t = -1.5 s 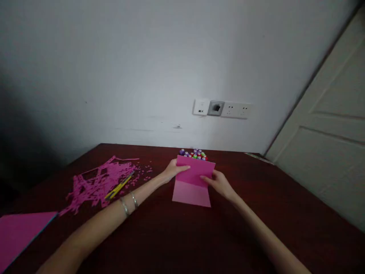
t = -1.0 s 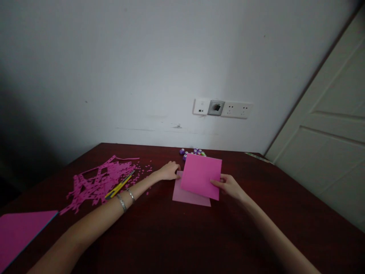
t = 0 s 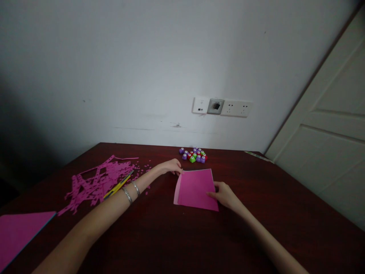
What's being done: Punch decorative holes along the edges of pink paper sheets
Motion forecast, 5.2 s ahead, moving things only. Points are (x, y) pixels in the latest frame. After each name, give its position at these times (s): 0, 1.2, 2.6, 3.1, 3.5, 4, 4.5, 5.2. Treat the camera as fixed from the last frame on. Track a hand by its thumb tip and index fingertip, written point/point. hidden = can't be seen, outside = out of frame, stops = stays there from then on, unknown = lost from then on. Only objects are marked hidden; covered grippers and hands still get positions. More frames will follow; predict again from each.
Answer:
pink paper sheet: (197, 189) (196, 171) (194, 188) stops
left hand: (184, 175)/(181, 172) (186, 172)/(186, 162) unknown
right hand: (208, 193)/(207, 191) (206, 176)/(205, 175) (206, 190)/(204, 182) (206, 190)/(206, 180) (208, 176)/(206, 173) (209, 180)/(207, 174) (210, 181)/(207, 175) (201, 164)/(206, 152)

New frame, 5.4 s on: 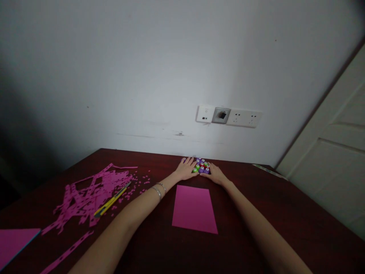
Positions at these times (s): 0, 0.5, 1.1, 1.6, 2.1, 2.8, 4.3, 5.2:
purple craft punch: hidden hidden (178, 163) (176, 164) (176, 164) (176, 164) (175, 164) (189, 166)
bunch of colorful craft punches: (200, 166) (192, 162) (190, 162) stops
left hand: (200, 173)/(198, 162) (189, 167)/(188, 158) (181, 163)/(183, 157) (171, 168)/(176, 169) (168, 169)/(168, 164) (169, 167)/(169, 162) (176, 165)/(175, 164) (188, 168)/(189, 166)
right hand: (201, 174)/(206, 163) (192, 169)/(199, 159) (197, 170)/(204, 161) (208, 174)/(205, 169) (210, 176)/(205, 169) (208, 175)/(205, 170) (207, 175)/(204, 170) (203, 167)/(199, 164)

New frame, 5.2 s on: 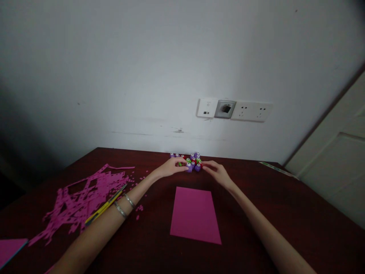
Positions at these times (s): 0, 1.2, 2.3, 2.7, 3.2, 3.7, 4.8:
purple craft punch: (189, 167) (199, 173) (209, 189) (208, 189) (214, 187) stops
left hand: (188, 169)/(190, 167) (193, 171)/(195, 170) (187, 200)/(187, 189) (187, 200)/(186, 190) (187, 191)/(188, 192) stops
right hand: (204, 168)/(200, 164) (200, 179)/(200, 172) (207, 193)/(209, 191) (207, 194)/(208, 191) (214, 191)/(214, 188) (213, 193)/(215, 190) (213, 194)/(215, 191)

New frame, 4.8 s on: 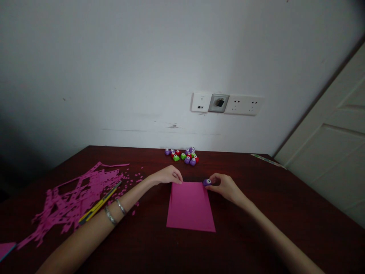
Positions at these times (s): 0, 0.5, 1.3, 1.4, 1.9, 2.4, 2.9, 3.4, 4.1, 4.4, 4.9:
purple craft punch: (207, 183) (207, 183) (205, 189) stops
left hand: (183, 184)/(183, 183) (183, 184)/(184, 184) (185, 186)/(184, 187) (185, 186)/(186, 184) (201, 217)/(196, 187) (201, 217)/(197, 187) (194, 176)/(190, 185) (209, 185)/(199, 194) (211, 189)/(198, 197) (211, 188)/(197, 190) (209, 224)/(198, 192)
right hand: (207, 186)/(209, 183) (207, 186)/(209, 184) (206, 194)/(206, 189) (206, 193)/(206, 189) (208, 195)/(206, 191) (208, 195)/(206, 190) (204, 180)/(212, 194) (199, 187)/(212, 197) (199, 187)/(212, 198) (200, 187)/(212, 198) (199, 186)/(210, 195)

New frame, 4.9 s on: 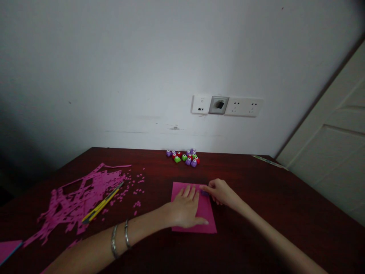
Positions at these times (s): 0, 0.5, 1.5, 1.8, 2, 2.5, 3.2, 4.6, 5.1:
purple craft punch: (204, 192) (204, 190) (213, 183) stops
green craft punch: (177, 159) (177, 159) (177, 159) (177, 159) (177, 159) (177, 159) (177, 159) (190, 176) (196, 184)
right hand: (200, 186)/(211, 196) (207, 195)/(205, 190) (215, 187)/(215, 183) (215, 184)/(215, 180) (219, 175)/(221, 182) (221, 178)/(223, 184) (220, 179)/(223, 185) (223, 174)/(222, 179) (201, 195)/(198, 187)

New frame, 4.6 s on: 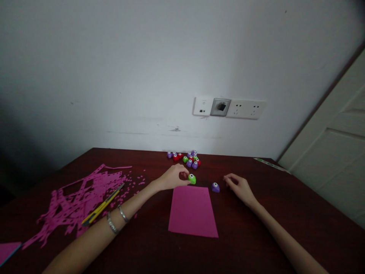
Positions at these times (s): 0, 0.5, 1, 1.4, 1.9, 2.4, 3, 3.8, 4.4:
green craft punch: (192, 179) (197, 187) (198, 191) (210, 179) (213, 194) (212, 193) (213, 191) (211, 192) (210, 194)
left hand: (191, 182)/(189, 180) (195, 192)/(196, 188) (196, 196)/(197, 190) (183, 199)/(186, 190) (184, 201)/(184, 188) (184, 200)/(183, 188) (184, 190)/(183, 189) (184, 188)/(184, 189) (185, 187)/(185, 188)
right hand: (225, 177)/(224, 182) (202, 198)/(199, 190) (202, 197)/(200, 193) (212, 183)/(212, 180) (215, 197)/(214, 195) (213, 196)/(213, 195) (214, 195)/(213, 192) (212, 196)/(213, 193) (212, 198)/(211, 194)

